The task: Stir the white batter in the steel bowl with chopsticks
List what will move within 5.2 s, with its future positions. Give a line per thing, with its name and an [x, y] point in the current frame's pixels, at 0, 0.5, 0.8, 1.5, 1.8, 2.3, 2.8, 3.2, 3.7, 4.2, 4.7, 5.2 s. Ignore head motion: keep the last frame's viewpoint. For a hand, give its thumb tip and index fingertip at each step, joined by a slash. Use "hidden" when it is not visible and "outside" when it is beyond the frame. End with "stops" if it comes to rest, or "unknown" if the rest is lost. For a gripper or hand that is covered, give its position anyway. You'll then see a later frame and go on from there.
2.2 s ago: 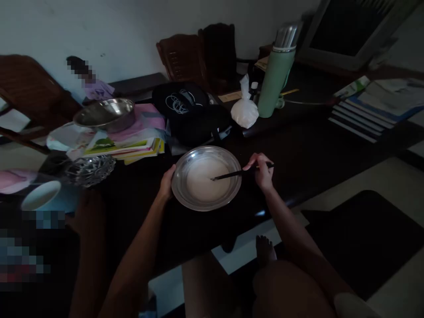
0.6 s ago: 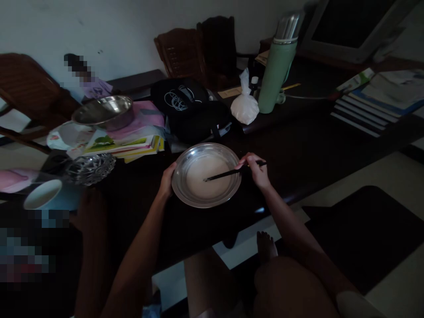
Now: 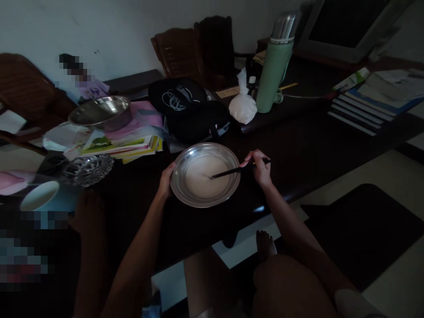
right hand: [253, 152]/[243, 160] [246, 156]/[238, 168] [250, 153]/[240, 164] [251, 152]/[241, 162] [253, 152]/[242, 161] [247, 155]/[239, 164] [246, 155]/[238, 162] [246, 156]/[237, 166] [252, 153]/[242, 161] [246, 156]/[237, 164] [249, 154]/[240, 163] [251, 153]/[241, 162]

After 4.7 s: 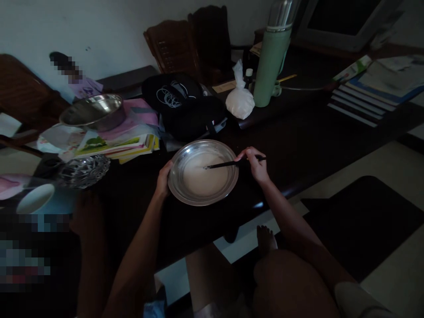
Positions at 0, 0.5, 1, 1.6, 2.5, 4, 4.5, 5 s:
left hand: [174, 161]/[178, 163] [174, 162]/[178, 163] [174, 162]/[176, 164] [173, 162]/[176, 165] [174, 162]/[176, 165] [173, 162]/[177, 164] [168, 161]/[167, 156] [51, 210]/[107, 193]

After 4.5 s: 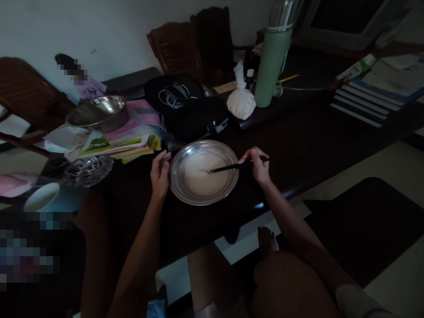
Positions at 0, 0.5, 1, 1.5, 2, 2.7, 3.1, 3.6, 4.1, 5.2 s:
pair of black chopsticks: [238, 165] [233, 170] [232, 161] [233, 153] [235, 161] [237, 161] [237, 163] [235, 163] [231, 159] [232, 158]
left hand: [169, 162]/[169, 156] [57, 208]/[110, 192] [58, 207]/[102, 192] [228, 223]/[230, 215] [164, 158]/[173, 153] [174, 161]/[181, 157] stops
right hand: [250, 150]/[241, 160] [249, 156]/[239, 162] [241, 149]/[240, 152] [248, 134]/[243, 140] [249, 138]/[243, 148] [252, 140]/[245, 155] [250, 144]/[248, 148] [248, 142]/[246, 149] [244, 144]/[241, 152] [244, 145]/[238, 154]

